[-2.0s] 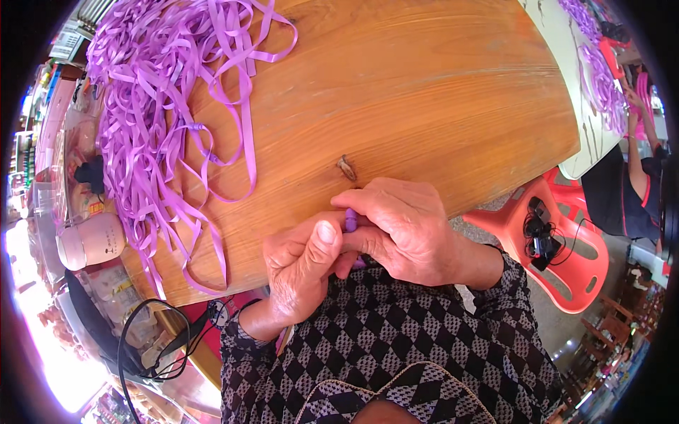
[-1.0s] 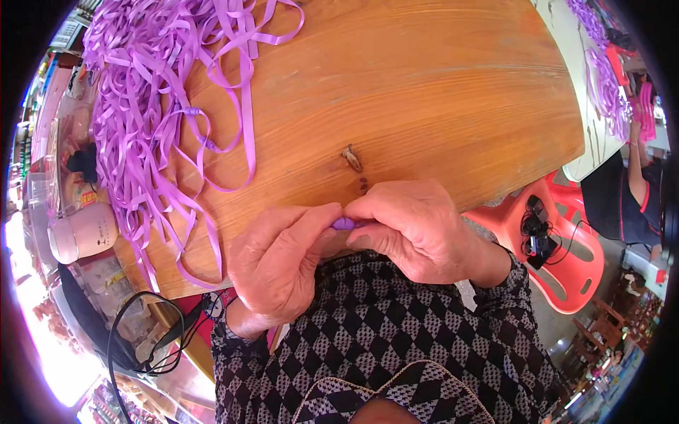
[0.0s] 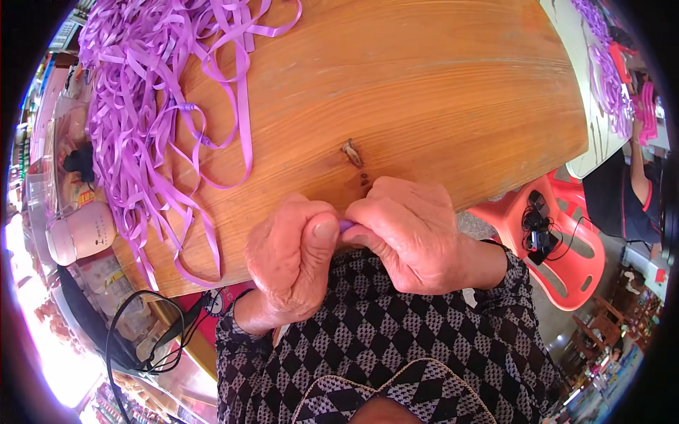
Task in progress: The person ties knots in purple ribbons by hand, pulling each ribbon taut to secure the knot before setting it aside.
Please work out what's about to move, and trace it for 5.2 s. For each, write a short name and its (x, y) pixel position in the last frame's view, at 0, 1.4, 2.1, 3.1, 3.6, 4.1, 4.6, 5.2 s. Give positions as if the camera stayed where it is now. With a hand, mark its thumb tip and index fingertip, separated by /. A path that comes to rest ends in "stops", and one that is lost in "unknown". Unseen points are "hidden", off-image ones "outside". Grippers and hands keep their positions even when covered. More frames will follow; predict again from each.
purple ribbon with bead clasp: (346, 225) (350, 273) (335, 255) (320, 238) (326, 232) (328, 223) (337, 250) (342, 275)
left hand: (335, 216)/(327, 218) (331, 207)/(342, 220) (323, 206)/(335, 220) (329, 211)/(334, 206) (331, 209)/(331, 218) (330, 207)/(330, 215) (320, 189)/(350, 207) (324, 198)/(350, 203)
right hand: (349, 235)/(362, 227) (351, 231)/(364, 214) (364, 229)/(362, 216) (347, 227)/(358, 204) (346, 230)/(359, 208) (342, 227)/(356, 228) (359, 208)/(358, 198) (334, 235)/(348, 195)

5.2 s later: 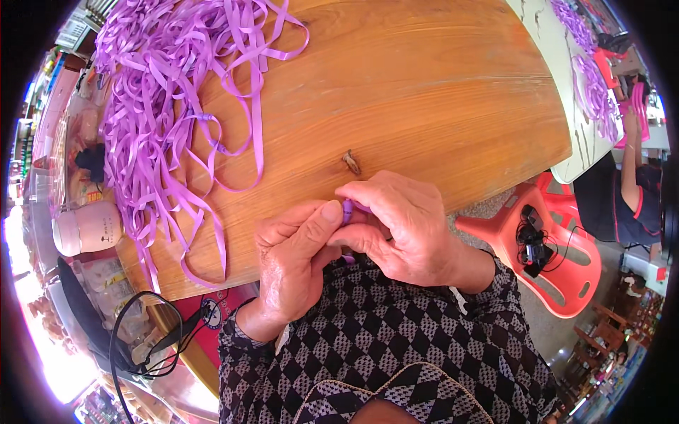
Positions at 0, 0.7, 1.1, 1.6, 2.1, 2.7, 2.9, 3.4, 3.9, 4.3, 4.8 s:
purple ribbon with bead clasp: (347, 211) (343, 216) (337, 251) (341, 211) (456, 102) (442, 36) (458, 21) (535, 29) (552, 32) stops
purple ribbon with bead clasp: hidden hidden hidden hidden hidden hidden hidden hidden hidden (220, 155) (171, 64)
left hand: (326, 201)/(348, 207) (337, 228)/(351, 218) (333, 222)/(336, 208) (311, 212)/(335, 210) (339, 228)/(311, 166) (323, 232)/(331, 206) (303, 232)/(307, 205) (246, 221)/(249, 195) (258, 201)/(249, 189) (205, 119)/(204, 110) (129, 59)/(134, 40)
right hand: (334, 237)/(347, 198) (351, 239)/(349, 210) (364, 234)/(343, 201) (341, 239)/(356, 198) (523, 2)/(515, 5) (453, 34)/(447, 37) outside/(499, 2) (550, 38)/(550, 35) (339, 113)/(323, 103) (242, 96)/(240, 87) (206, 90)/(204, 94)

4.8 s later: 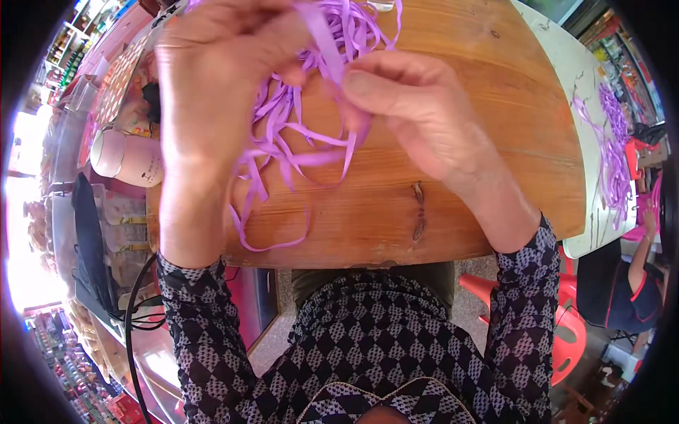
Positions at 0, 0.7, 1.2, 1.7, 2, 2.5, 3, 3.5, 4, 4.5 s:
purple ribbon with bead clasp: (327, 51) (359, 119) (403, 169) (412, 198) (394, 209) (386, 231) (383, 229) (380, 229) (385, 216) (394, 224)
left hand: (289, 22)/(296, 9) (240, 102)/(237, 96) (403, 185)/(406, 131) (379, 201)/(396, 195) (400, 234)/(406, 201) (396, 245)/(397, 229) (391, 228)/(390, 211) (382, 232)/(373, 222) (384, 214)/(383, 221) (388, 212)/(389, 222)
right hand: (354, 89)/(340, 89) (460, 155)/(459, 159) (430, 188)/(432, 186) (433, 217)/(444, 208) (416, 245)/(423, 234) (399, 224)/(412, 220) (400, 218)/(398, 213) (388, 237)/(393, 213) (395, 232)/(402, 222) (394, 234)/(412, 224)

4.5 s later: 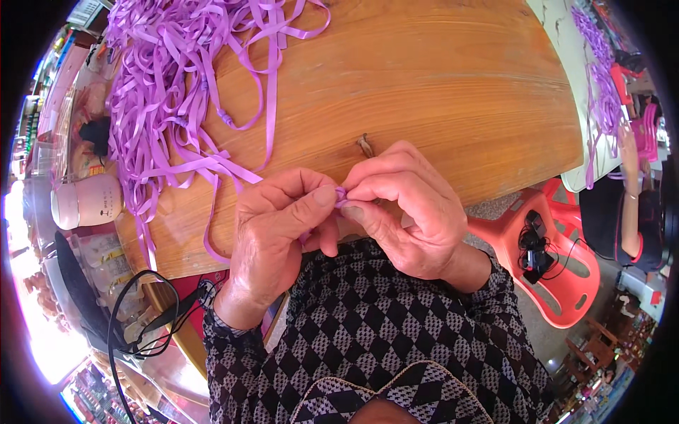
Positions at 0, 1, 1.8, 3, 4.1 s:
purple ribbon with bead clasp: (341, 195) (340, 203) (359, 203) (379, 199) (357, 197)
left hand: (327, 183)/(337, 193) (282, 173)/(283, 149) (348, 209)/(343, 195) (357, 207)/(363, 196) (346, 210)/(344, 200)
right hand: (345, 205)/(360, 192) (363, 210)/(365, 195) (379, 193)/(382, 186) (353, 237)/(355, 166) (369, 201)/(381, 188)

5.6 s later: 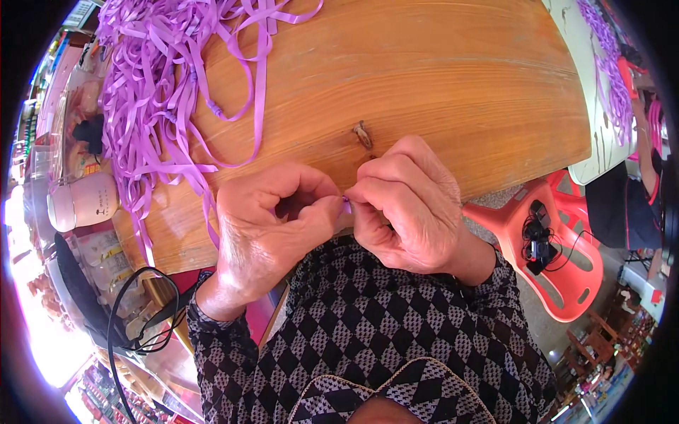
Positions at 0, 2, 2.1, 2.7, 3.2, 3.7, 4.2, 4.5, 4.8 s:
purple ribbon with bead clasp: (347, 205) (345, 212) (344, 212) (346, 208) (342, 200) (340, 203) (333, 203) stops
left hand: (331, 200)/(328, 199) (332, 204)/(332, 203) (330, 204)/(331, 202) (332, 204)/(329, 200) (330, 203)/(326, 198) (332, 207)/(332, 205) (314, 201)/(320, 201) stops
right hand: (356, 185)/(361, 187) (352, 224)/(356, 208) (354, 223)/(356, 207) (356, 194)/(359, 188) (353, 185)/(362, 186) (350, 190)/(359, 188) (352, 196)/(355, 187) (338, 214)/(342, 175) (342, 210)/(344, 193)

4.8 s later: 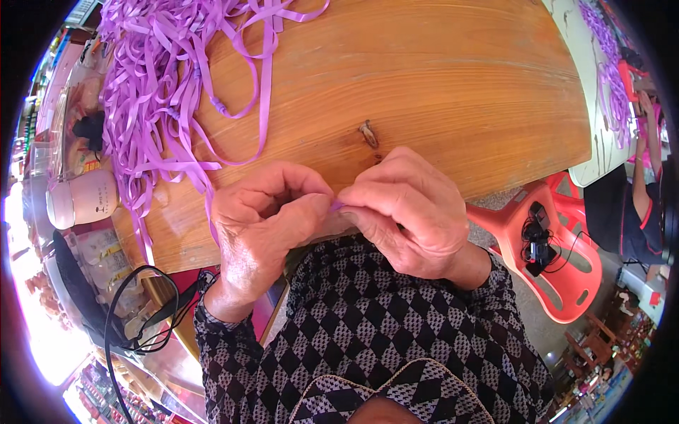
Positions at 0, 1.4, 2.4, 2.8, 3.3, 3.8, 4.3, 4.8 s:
purple ribbon with bead clasp: (336, 205) (346, 209) (344, 198) (348, 200) (357, 200) (347, 206) (339, 210) (344, 210)
left hand: (318, 198)/(323, 192) (331, 216)/(332, 204) (333, 201)/(337, 193) (339, 205)/(339, 197) (342, 211)/(350, 186) (344, 213)/(339, 198) (338, 215)/(334, 197) (338, 214)/(336, 200)
right hand: (347, 209)/(350, 193) (360, 212)/(365, 204) (364, 199)/(366, 189) (366, 196)/(365, 188) (365, 198)/(375, 195) (362, 205)/(364, 204) (370, 200)/(367, 190) (366, 200)/(363, 199)

